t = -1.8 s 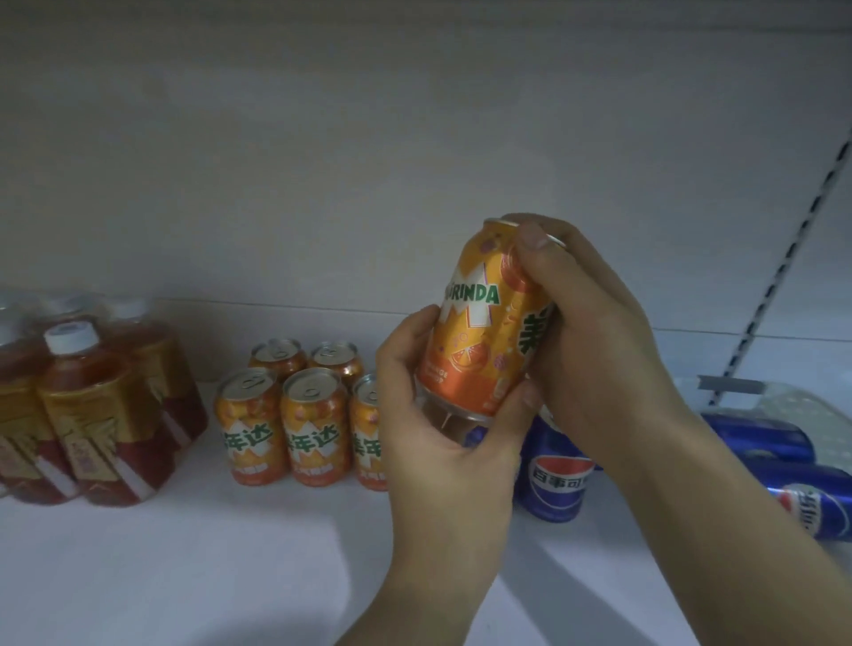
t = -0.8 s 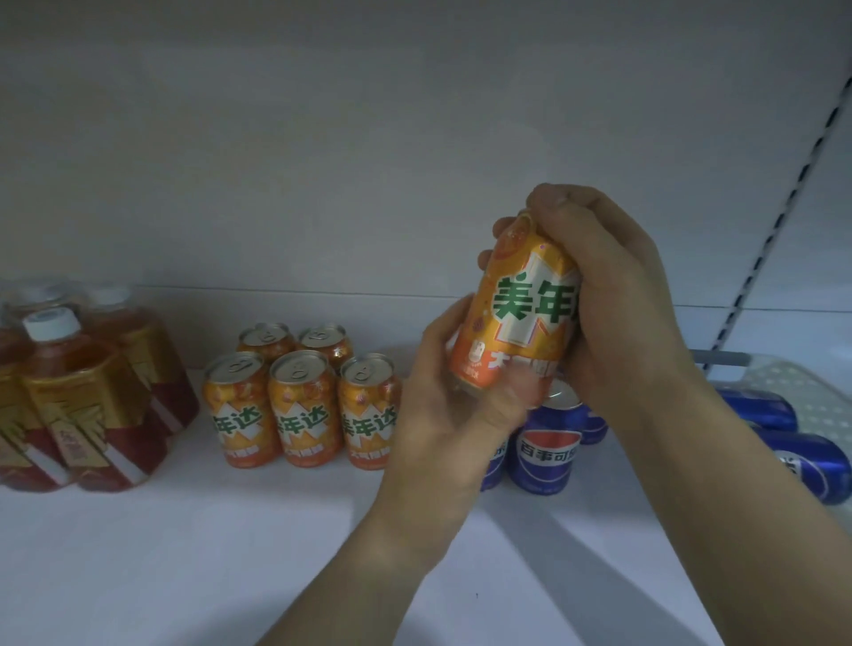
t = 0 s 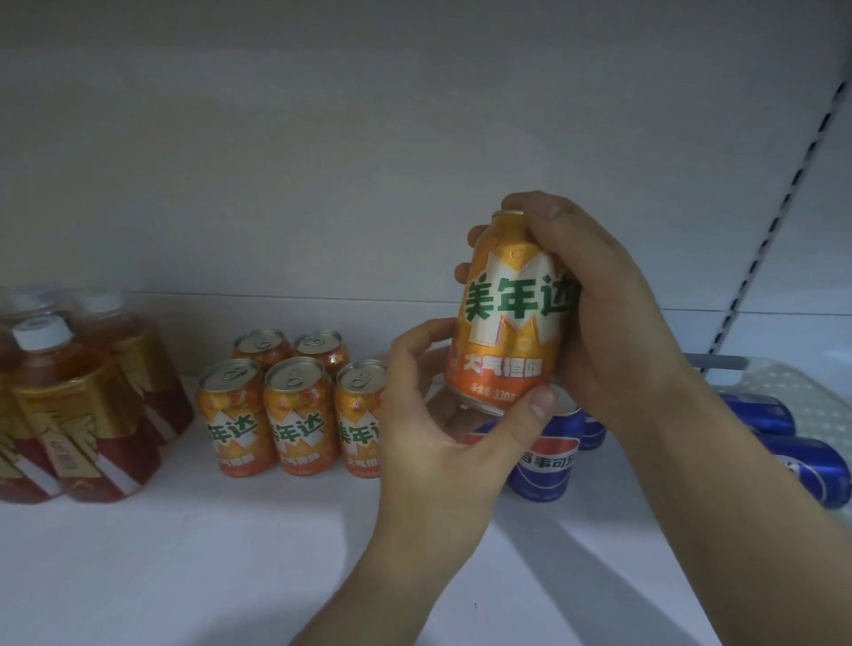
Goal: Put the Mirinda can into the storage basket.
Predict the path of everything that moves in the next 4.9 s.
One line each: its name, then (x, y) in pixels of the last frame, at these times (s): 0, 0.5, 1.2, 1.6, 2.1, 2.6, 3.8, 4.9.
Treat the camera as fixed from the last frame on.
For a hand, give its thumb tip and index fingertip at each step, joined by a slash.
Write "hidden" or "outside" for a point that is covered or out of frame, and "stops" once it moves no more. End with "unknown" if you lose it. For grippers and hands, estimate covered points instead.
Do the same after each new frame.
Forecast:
left hand: (556, 395)/(470, 322) (536, 374)/(497, 334) (551, 411)/(468, 324) (557, 388)/(484, 319) (510, 365)/(485, 328) (499, 351)/(487, 319) (521, 374)/(465, 312) (522, 394)/(470, 322)
right hand: (528, 211)/(498, 213) (538, 209)/(496, 220) (520, 224)/(477, 220) (542, 212)/(495, 212) (550, 217)/(488, 218) (538, 214)/(500, 209) (519, 236)/(489, 226) (515, 226)/(488, 214)

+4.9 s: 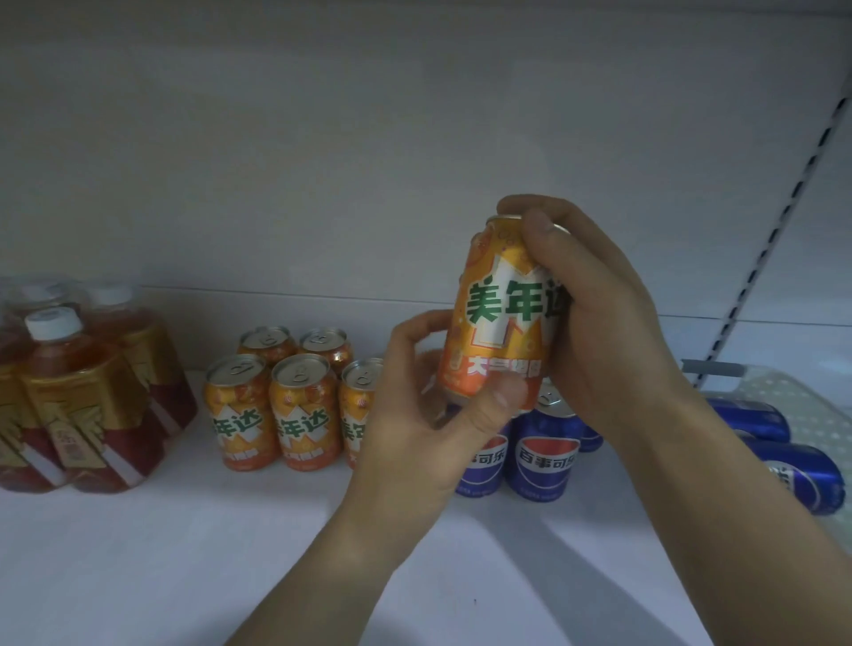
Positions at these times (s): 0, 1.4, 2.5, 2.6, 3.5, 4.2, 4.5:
orange Mirinda can: (506, 314) (438, 274) (392, 287) (374, 281) (384, 320) (367, 346) (369, 349)
left hand: (530, 393)/(478, 322) (440, 354)/(385, 269) (415, 356)/(340, 280) (411, 355)/(338, 287) (310, 365)/(320, 340) (306, 380)/(320, 380) (307, 381)/(322, 375)
right hand: (525, 230)/(498, 217) (408, 346)/(445, 197) (461, 212)/(435, 237) (413, 206)/(407, 219) (371, 286)/(381, 271) (355, 345)/(371, 325) (361, 352)/(370, 333)

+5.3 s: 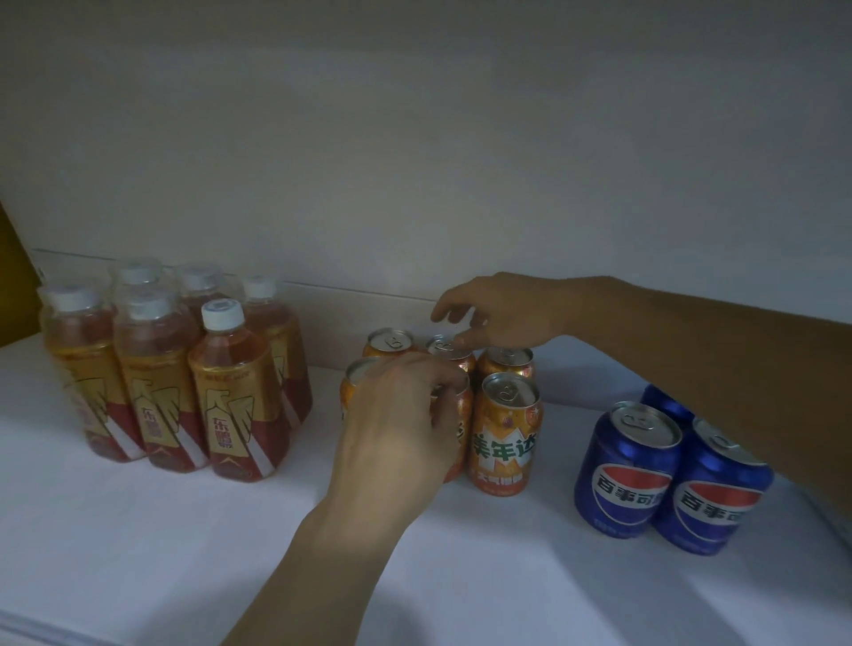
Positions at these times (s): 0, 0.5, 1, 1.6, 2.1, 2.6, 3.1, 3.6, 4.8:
orange Mirinda can: (451, 354) (450, 344) (550, 270) (815, 313) (807, 340) outside (836, 367) outside (836, 367)
left hand: (446, 389)/(463, 394) (437, 381)/(461, 372) (545, 343)/(470, 269) (783, 375)/(687, 298) (793, 454)/(699, 308) outside/(724, 313) (850, 483)/(718, 326) outside/(717, 323) (846, 445)/(693, 336)
right hand: (446, 343)/(430, 316) (440, 337)/(421, 297) (573, 184)/(572, 134) (803, 236)/(783, 195) (788, 243)/(718, 222) (846, 251)/(751, 232) (790, 251)/(726, 242) (809, 236)/(726, 244) (823, 234)/(739, 231)

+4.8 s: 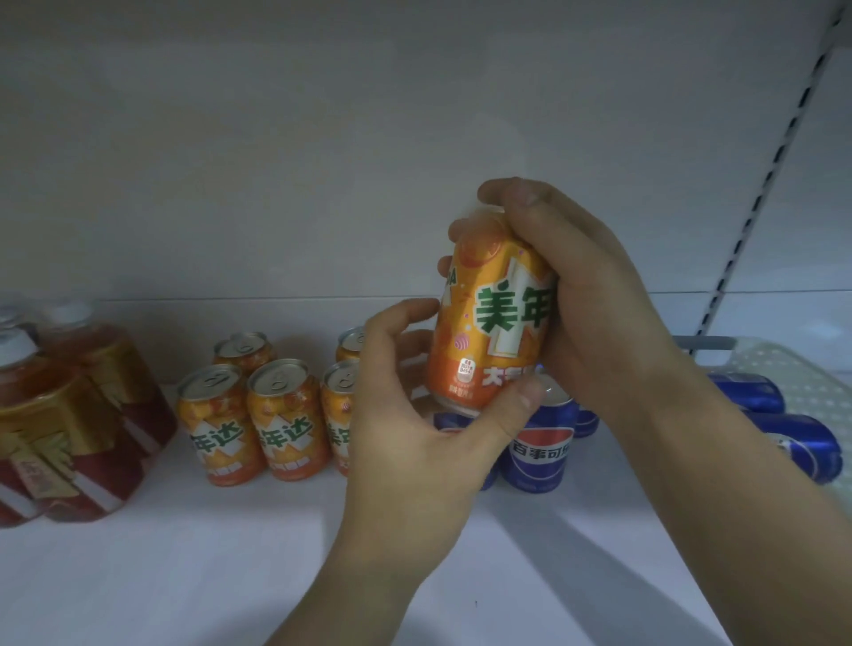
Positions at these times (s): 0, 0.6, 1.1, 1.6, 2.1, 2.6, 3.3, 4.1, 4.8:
orange Mirinda can: (493, 314) (480, 313) (502, 313) (474, 326) (479, 318) (503, 325) (490, 315) (499, 310) (489, 309)
left hand: (547, 379)/(448, 301) (526, 384)/(442, 311) (518, 375)/(459, 300) (531, 389)/(428, 306) (521, 374)/(439, 311) (490, 346)/(475, 314) (547, 401)/(446, 320) (505, 367)/(474, 318) (476, 356)/(486, 326)
right hand: (506, 196)/(478, 199) (493, 212)/(454, 209) (520, 199)/(476, 198) (492, 210)/(458, 215) (502, 213)/(458, 199) (512, 202)/(473, 197) (507, 209)/(460, 208) (518, 209)/(475, 203) (507, 210)/(460, 205)

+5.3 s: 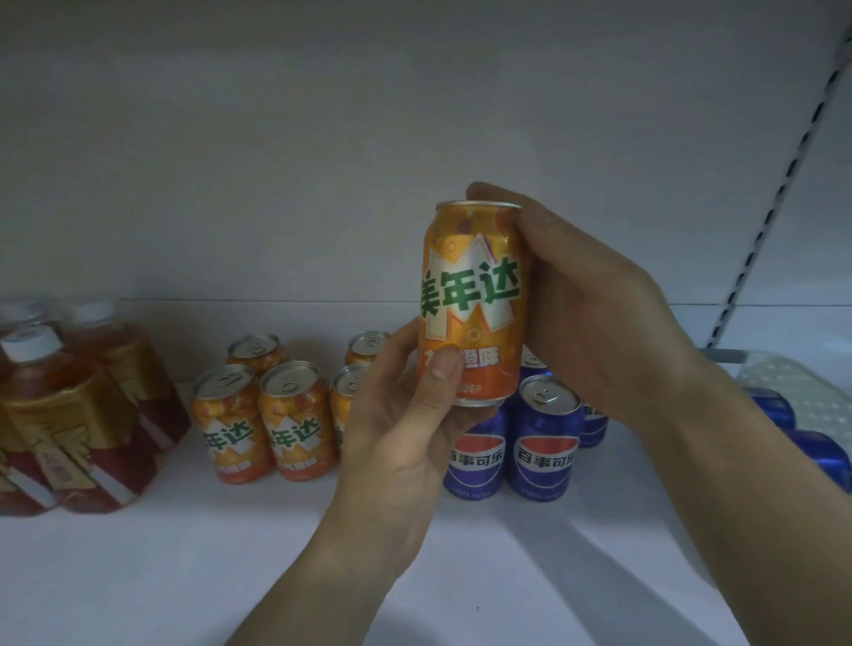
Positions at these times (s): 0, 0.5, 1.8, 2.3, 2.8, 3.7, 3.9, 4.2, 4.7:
orange Mirinda can: (471, 302) (448, 303) (353, 312) (322, 314) (267, 259) (299, 339) (301, 345) (301, 352) (302, 353)
left hand: (467, 359)/(452, 314) (451, 370)/(410, 306) (404, 348)/(312, 266) (395, 373)/(316, 311) (260, 355)/(218, 305) (242, 411)/(255, 376) (247, 413)/(259, 379) stops
right hand: (511, 227)/(469, 200) (424, 369)/(413, 242) (433, 252)/(396, 349) (360, 196)/(342, 226) (243, 182)/(271, 180) (282, 316)/(303, 301) (281, 333)/(302, 320) (280, 349)/(301, 337) (284, 350)/(305, 337)

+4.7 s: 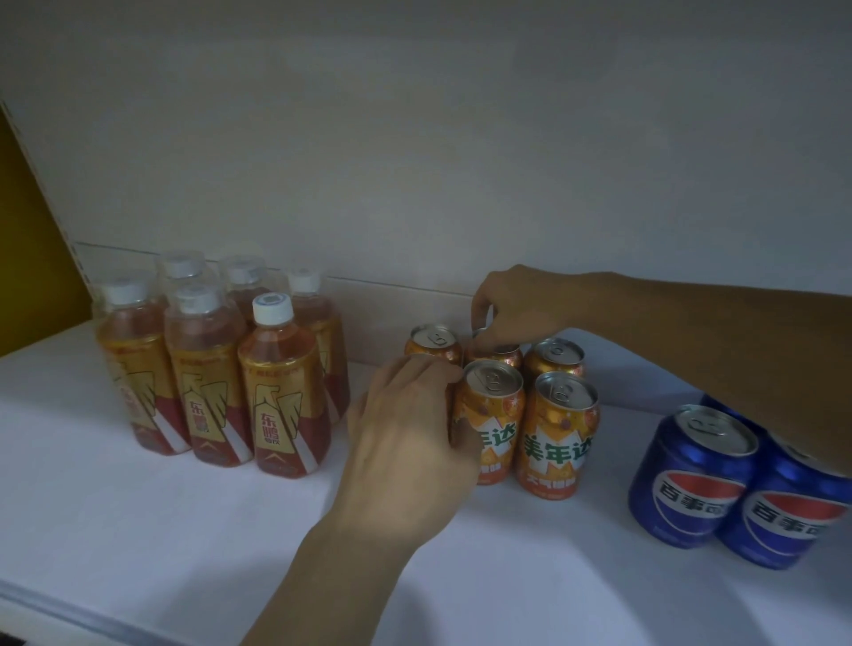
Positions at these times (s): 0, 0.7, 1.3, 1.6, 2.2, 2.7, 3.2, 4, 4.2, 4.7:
orange Mirinda can: (493, 352) (500, 379) stops
orange Mirinda can: (490, 422) (490, 422) (512, 393) (618, 335) (717, 328) (699, 335) (746, 323) (782, 339) (820, 338) (776, 338)
left hand: (466, 412)/(467, 372) (464, 410)/(465, 371) (505, 383)/(482, 320) (667, 419)/(595, 280) (833, 400)/(696, 269) (806, 412)/(696, 273) outside/(763, 338) outside/(808, 341) outside/(843, 370) outside/(771, 347)
right hand: (462, 345)/(476, 333) (458, 313)/(465, 314) (509, 338)/(502, 322) (678, 215)/(646, 232) outside/(808, 218) (819, 226)/(781, 231) outside/(791, 220) outside/(830, 224) outside/(848, 216) outside/(815, 221)

